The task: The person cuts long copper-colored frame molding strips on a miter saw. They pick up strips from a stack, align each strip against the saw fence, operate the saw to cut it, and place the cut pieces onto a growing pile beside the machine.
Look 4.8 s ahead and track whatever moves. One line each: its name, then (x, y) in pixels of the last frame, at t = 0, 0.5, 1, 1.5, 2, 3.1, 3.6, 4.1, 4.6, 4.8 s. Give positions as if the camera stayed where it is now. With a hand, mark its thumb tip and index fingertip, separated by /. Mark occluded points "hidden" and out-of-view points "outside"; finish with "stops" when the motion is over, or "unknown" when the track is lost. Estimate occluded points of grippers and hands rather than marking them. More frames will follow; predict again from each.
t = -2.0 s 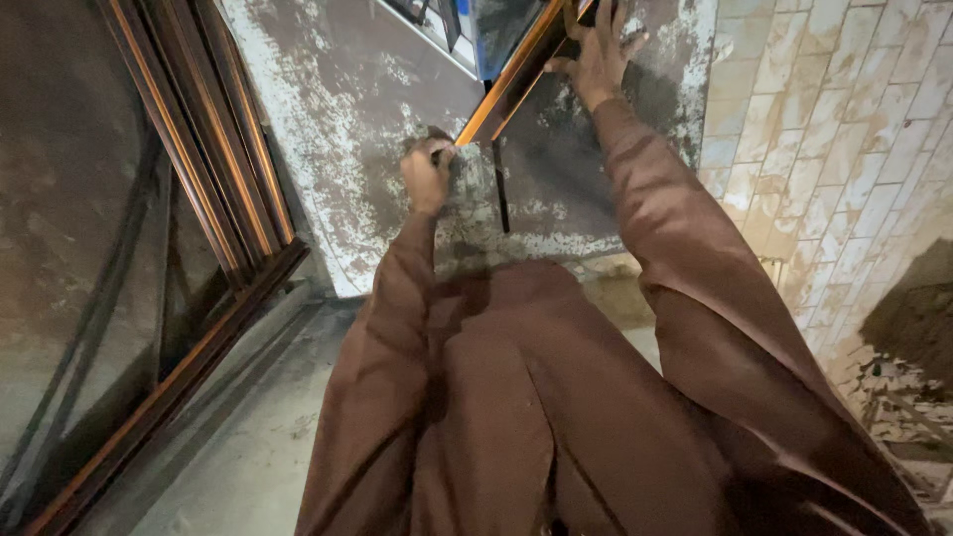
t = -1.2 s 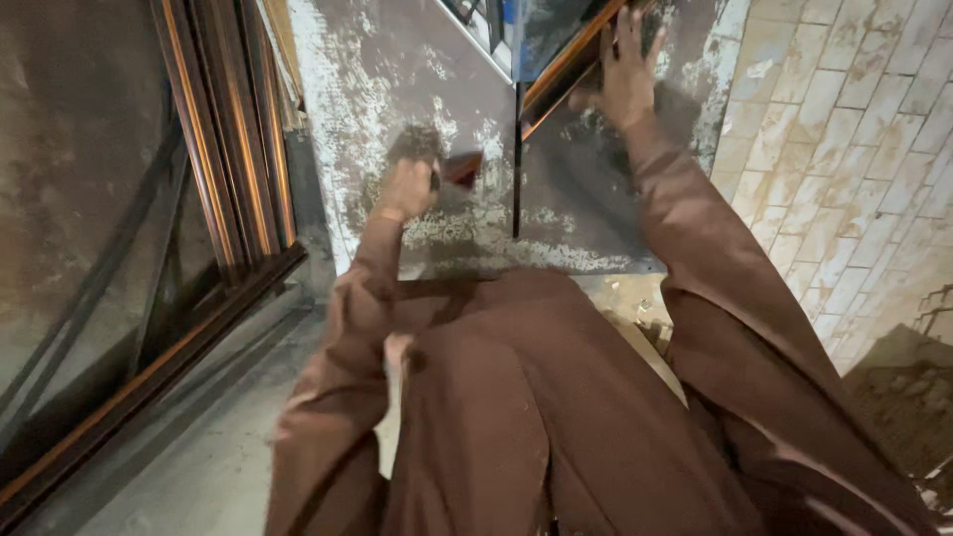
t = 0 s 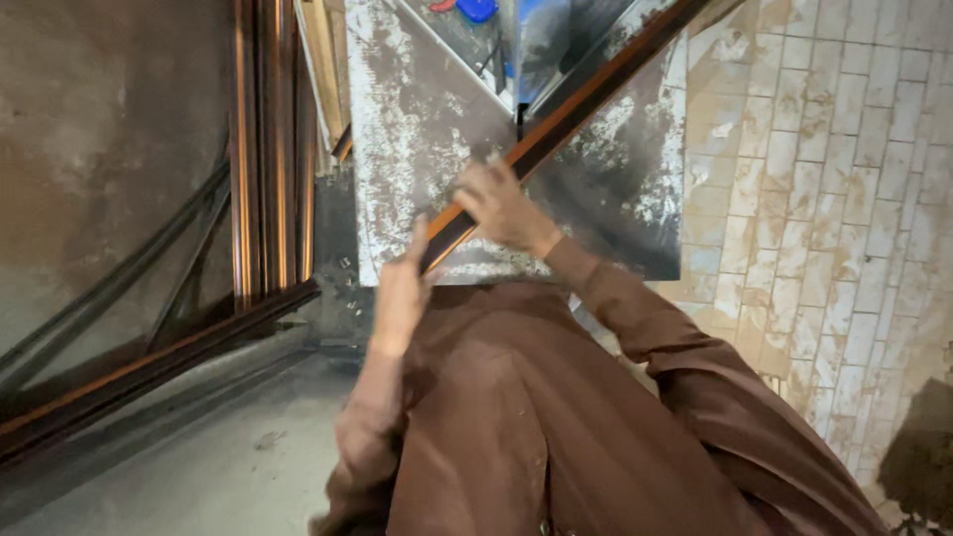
copper and black molding strip: (581, 104) (485, 134) (430, 181) (467, 179) (505, 182) (492, 192) (502, 192) (511, 174) (512, 148) (590, 239)
left hand: (441, 272)/(417, 223) (278, 336)/(242, 287) (54, 320)/(57, 318) (214, 71)/(170, 17) (406, 83)/(357, 26) unknown
right hand: (460, 227)/(457, 198) (292, 330)/(268, 300) (513, 173)/(500, 141) (584, 251)/(596, 220) (584, 279)/(603, 251) (557, 272)/(570, 244) (554, 272)/(570, 244) (585, 272)/(602, 251) (587, 259)/(608, 224) (597, 283)/(619, 248)

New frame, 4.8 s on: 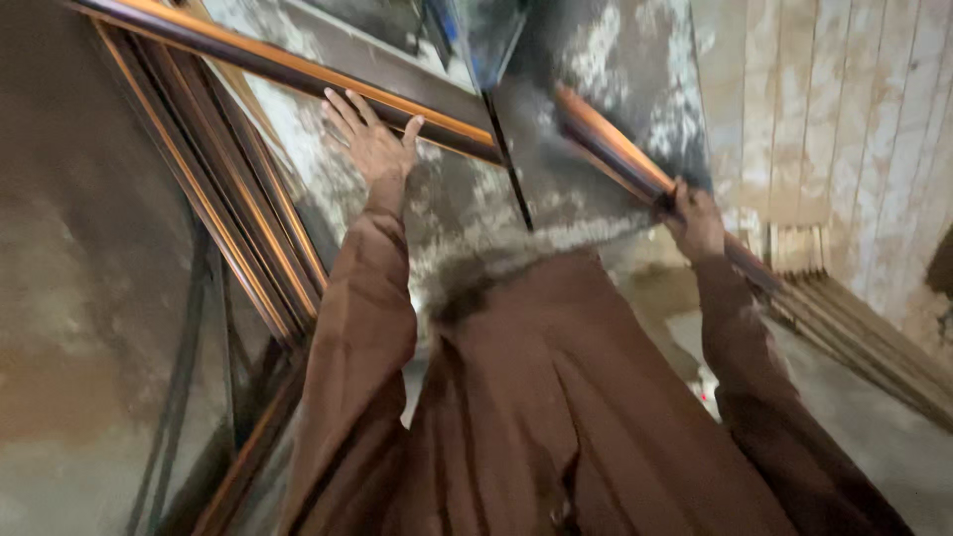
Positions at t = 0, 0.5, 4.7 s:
copper and black molding strip: (640, 173) (664, 183) (562, 69)
mitered copper molding piece: (290, 71) (452, 231) (474, 262)
left hand: (424, 116)/(346, 89) (439, 240)/(434, 200) unknown
right hand: (660, 219)/(678, 176) (684, 224)/(705, 183) (544, 115)/(524, 85)

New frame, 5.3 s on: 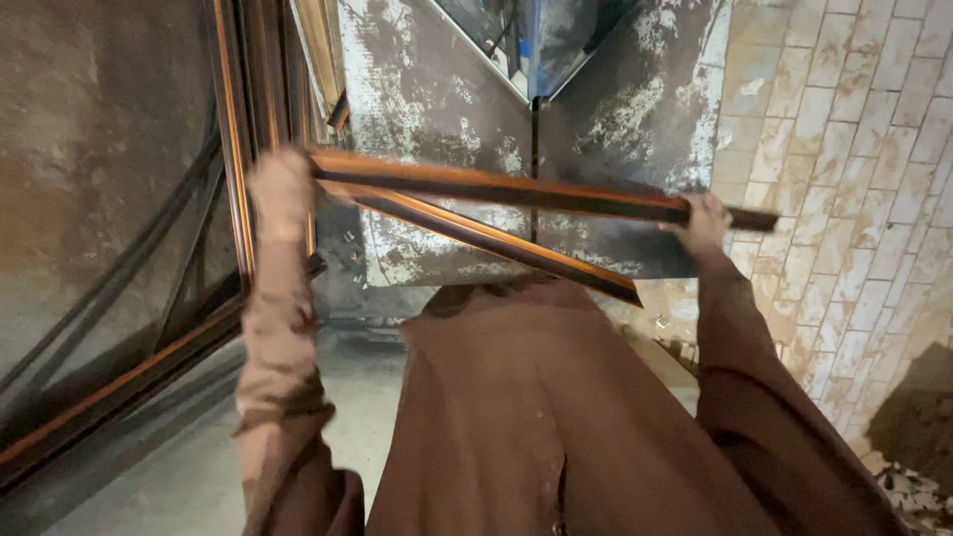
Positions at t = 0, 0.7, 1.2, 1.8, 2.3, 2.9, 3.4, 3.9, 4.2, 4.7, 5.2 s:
copper and black molding strip: (536, 194) (510, 129) (499, 128) (511, 134) (516, 132) outside (412, 134) (483, 215) (461, 214) (490, 214) (536, 245)
mitered copper molding piece: (491, 240) (491, 240) (491, 240) (491, 240) (491, 240) (491, 240) (491, 240) (491, 240) (457, 242) (470, 229) (497, 258)
short copper molding piece: hidden hidden hidden hidden hidden (610, 158) (681, 232) (526, 242) (461, 255) (281, 255) (322, 170)
left hand: (314, 160)/(316, 150) (458, 56)/outside unknown
right hand: (651, 220)/(672, 186) (628, 270)/(642, 240) (600, 250)/(614, 221) (584, 237)/(600, 211) (621, 237)/(637, 229) (637, 193)/(653, 186) (690, 288)/(703, 290) (585, 258)/(597, 246) (513, 237)/(523, 209) (513, 263)/(505, 203) (529, 286)/(537, 230)

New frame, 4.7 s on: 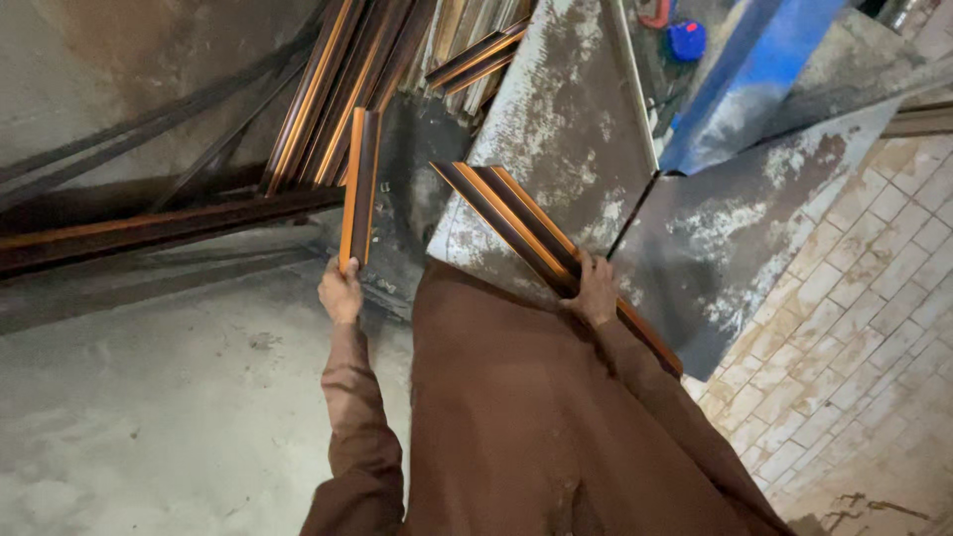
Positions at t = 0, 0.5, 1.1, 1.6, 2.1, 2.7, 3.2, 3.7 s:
copper and black molding strip: (563, 250) (588, 291) (578, 328) (588, 328) (588, 290) (566, 275) (556, 294) (681, 323)
mitered copper molding piece: (543, 256) (554, 294) (546, 339) (551, 337) (557, 274) (562, 281) (552, 299) (673, 321)
short copper molding piece: (359, 189) (426, 126) (504, 123) (500, 128) hidden hidden hidden hidden
left hand: (356, 255)/(347, 255) (408, 150)/(401, 148) (502, 133)/(500, 125) (484, 156)/(484, 157) (461, 206)/(471, 177) (512, 203)/(532, 193) (505, 251)/(523, 232) (605, 302)/(633, 299)
right hand: (559, 303)/(582, 249) (567, 332)/(600, 287) (561, 357)/(609, 325) (565, 362)/(611, 324) (561, 314)/(598, 279) (581, 319)/(607, 294) (590, 351)/(609, 321) (607, 440)/(626, 439)

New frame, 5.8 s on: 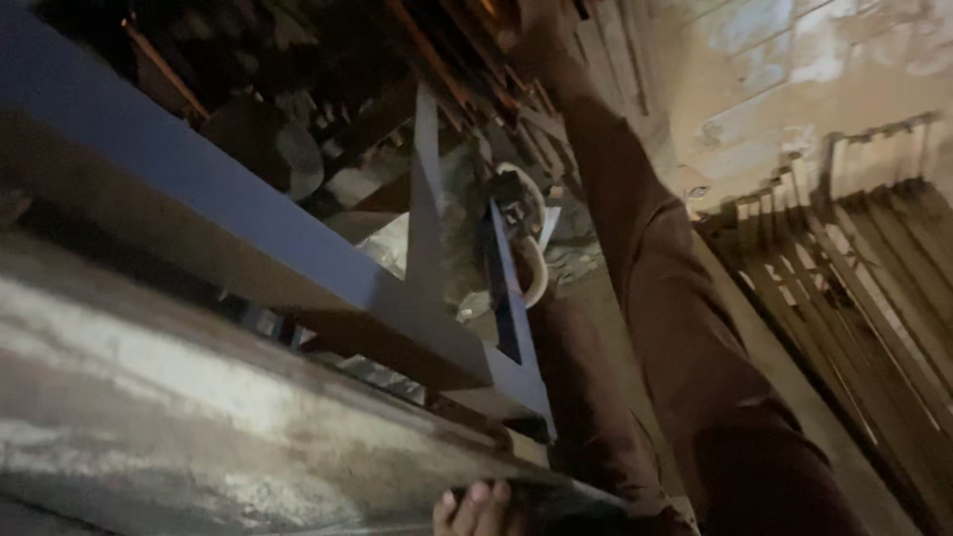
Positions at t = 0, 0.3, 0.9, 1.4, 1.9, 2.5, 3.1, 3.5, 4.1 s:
copper and black molding strip: (499, 30) (513, 15) hidden hidden hidden hidden hidden hidden hidden
left hand: (521, 499)/(510, 486) (521, 454)/(506, 431) (428, 494)/(418, 485) outside outside outside outside outside outside
right hand: (505, 21)/outside (563, 138)/(578, 85) (637, 349)/(670, 298) (475, 451)/(485, 404) (403, 464)/(399, 431) outside outside unknown

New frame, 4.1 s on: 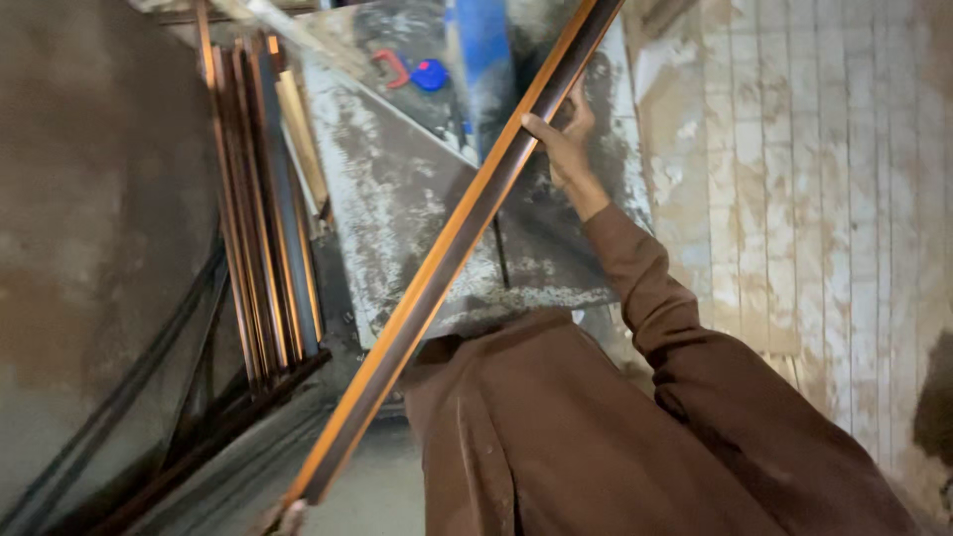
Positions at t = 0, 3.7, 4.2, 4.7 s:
long copper and black molding strip: (484, 201) (517, 126) (561, 141) (551, 166)
left hand: (303, 483)/(292, 487) (420, 231)/(413, 224) (512, 194)/(468, 142) (450, 311)/(444, 304)
right hand: (522, 116)/(565, 62) (517, 132)/(522, 77) (553, 157)/(529, 144) (493, 267)/(479, 238)

